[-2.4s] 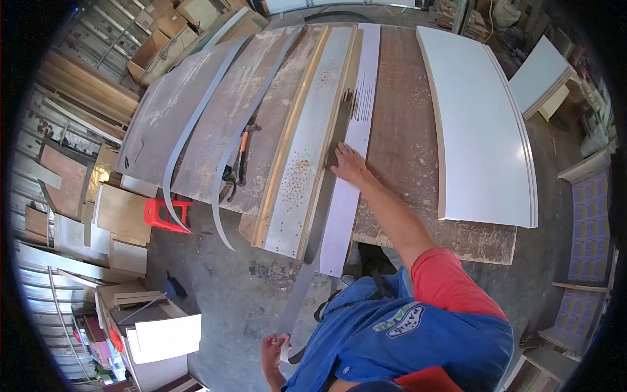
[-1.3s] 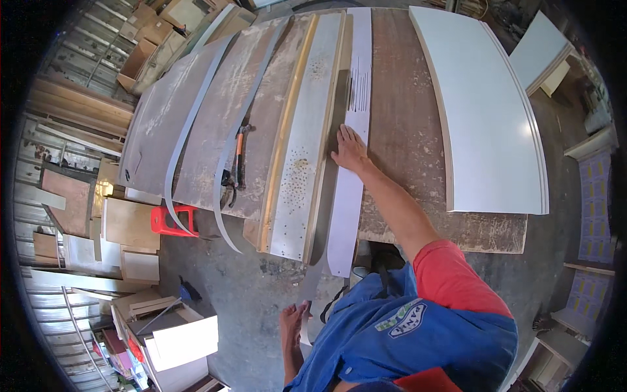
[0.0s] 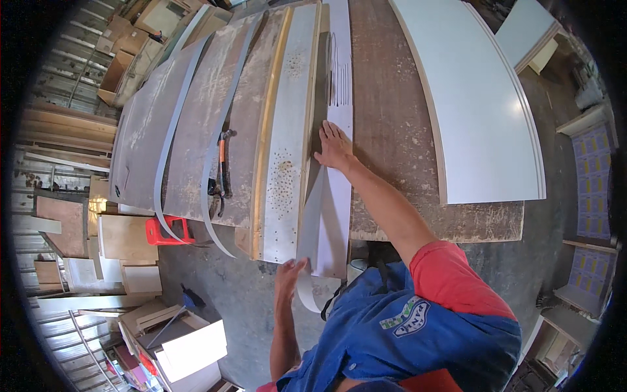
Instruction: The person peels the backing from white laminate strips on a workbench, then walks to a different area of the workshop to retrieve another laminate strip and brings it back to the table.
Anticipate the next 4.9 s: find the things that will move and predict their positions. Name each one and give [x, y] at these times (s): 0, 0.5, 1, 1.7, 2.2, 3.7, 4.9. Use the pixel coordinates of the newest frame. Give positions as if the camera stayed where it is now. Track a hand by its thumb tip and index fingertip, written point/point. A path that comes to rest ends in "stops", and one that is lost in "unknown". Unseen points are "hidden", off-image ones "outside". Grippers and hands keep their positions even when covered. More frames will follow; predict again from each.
long grey laminate strip: [315, 186] [317, 186] [316, 182] [318, 173] stops
left hand: [304, 261]/[305, 266] [300, 309]/[300, 310] [300, 296]/[303, 299] [306, 238]/[306, 247] [305, 213]/[304, 214] [303, 296]/[300, 304] [293, 270]/[293, 271]

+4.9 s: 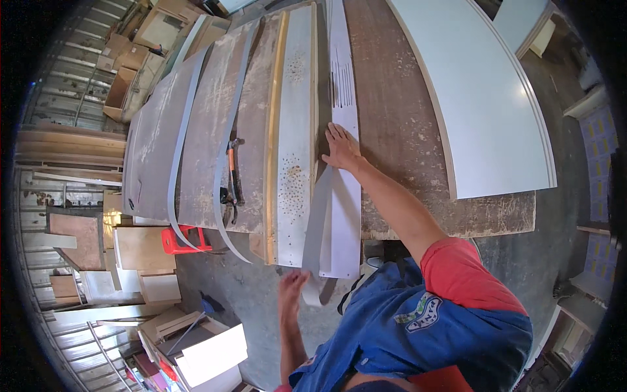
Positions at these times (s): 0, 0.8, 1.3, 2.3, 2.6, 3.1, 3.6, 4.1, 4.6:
long grey laminate strip: [324, 171] [325, 174] [325, 149] [324, 151] [325, 146] stops
left hand: [307, 273]/[307, 274] [313, 284]/[314, 282] [318, 225]/[319, 227] [315, 300]/[316, 297] [312, 290]/[313, 288] [315, 239]/[315, 237] [315, 208]/[315, 208] [313, 303]/[316, 305] [319, 276]/[322, 275]

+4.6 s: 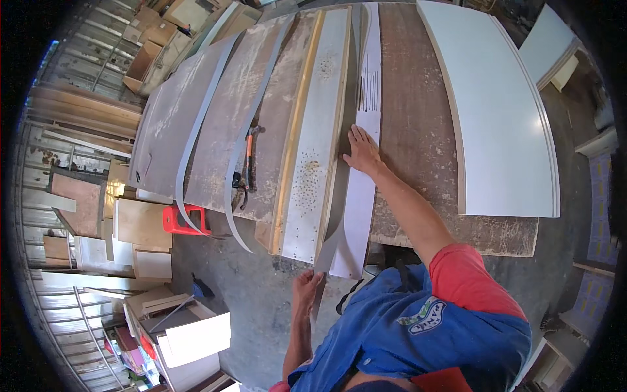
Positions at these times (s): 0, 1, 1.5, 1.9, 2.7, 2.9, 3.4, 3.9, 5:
long grey laminate strip: [346, 142] [346, 133] [348, 122] [348, 117] [349, 125] [348, 121] [349, 105] [351, 98] [353, 72]
left hand: [321, 272]/[324, 272] [322, 238]/[322, 238] [328, 222]/[328, 225] [333, 187]/[334, 192] [353, 221]/[346, 201] [354, 213]/[347, 194] [357, 194]/[349, 175] [358, 176]/[352, 159] [362, 143]/[353, 125]

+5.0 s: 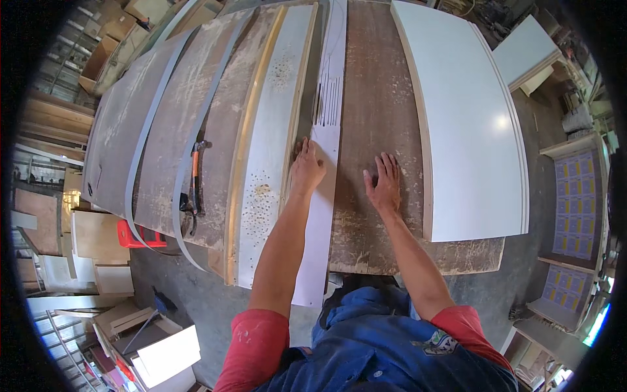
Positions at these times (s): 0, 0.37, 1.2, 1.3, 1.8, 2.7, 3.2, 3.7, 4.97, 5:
long grey laminate strip: [311, 80] [310, 73] [317, 59] [314, 62] [316, 57] [319, 51] [350, 36] [382, 58] [360, 184] [360, 184]
left hand: [318, 161]/[308, 141] [318, 168]/[308, 146] [318, 169]/[310, 144] [314, 169]/[306, 144] [300, 165]/[299, 140] [298, 173]/[301, 164] [275, 293]/[276, 282] [291, 275]/[290, 259] [313, 336]/[310, 330] [314, 337]/[310, 331]
right hand: [368, 172]/[380, 158] [376, 126]/[376, 122] [313, 49]/[318, 55] [311, 56]/[316, 59] [314, 55]/[320, 57] [316, 38]/[319, 39] outside [386, 15]/[374, 17] [461, 254]/[450, 239] [461, 254]/[449, 239]

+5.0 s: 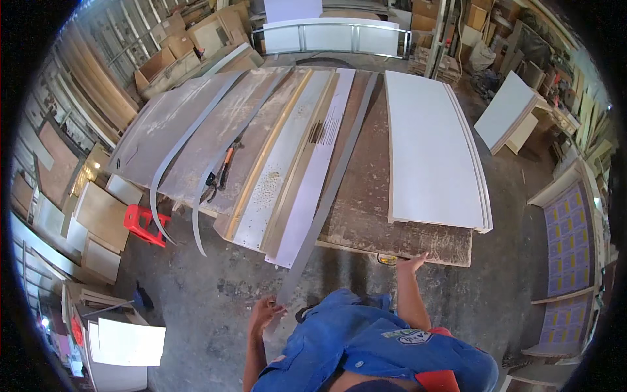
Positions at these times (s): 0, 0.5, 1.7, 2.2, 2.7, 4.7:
long grey laminate strip: [338, 171] [336, 185] [281, 210] [285, 211] [292, 214] [117, 170]
left hand: [284, 306]/[282, 302] [295, 299]/[285, 285] [263, 338]/[249, 322] [265, 299]/[252, 284] [266, 307]/[264, 302] [170, 374]/[177, 371]
right hand: [429, 252]/[419, 244] [395, 260]/[383, 263] [272, 254]/[267, 243] [272, 277]/[265, 260] [276, 289]/[268, 274] unknown

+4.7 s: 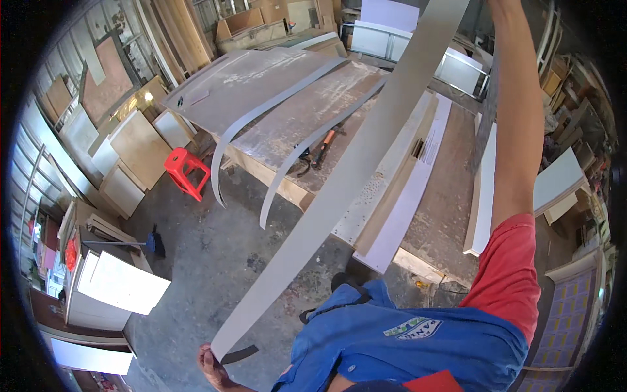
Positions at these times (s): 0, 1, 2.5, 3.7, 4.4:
long grey laminate strip: [392, 108] [296, 128] [313, 126] [270, 107] [213, 26]
narrow grey laminate strip: [315, 135] [315, 135] [312, 122] [257, 99] [217, 26]
left hand: [202, 354]/[209, 350] [237, 187]/[240, 188] [216, 192]/[221, 191] [218, 153]/[226, 154] [213, 27]/[219, 27]

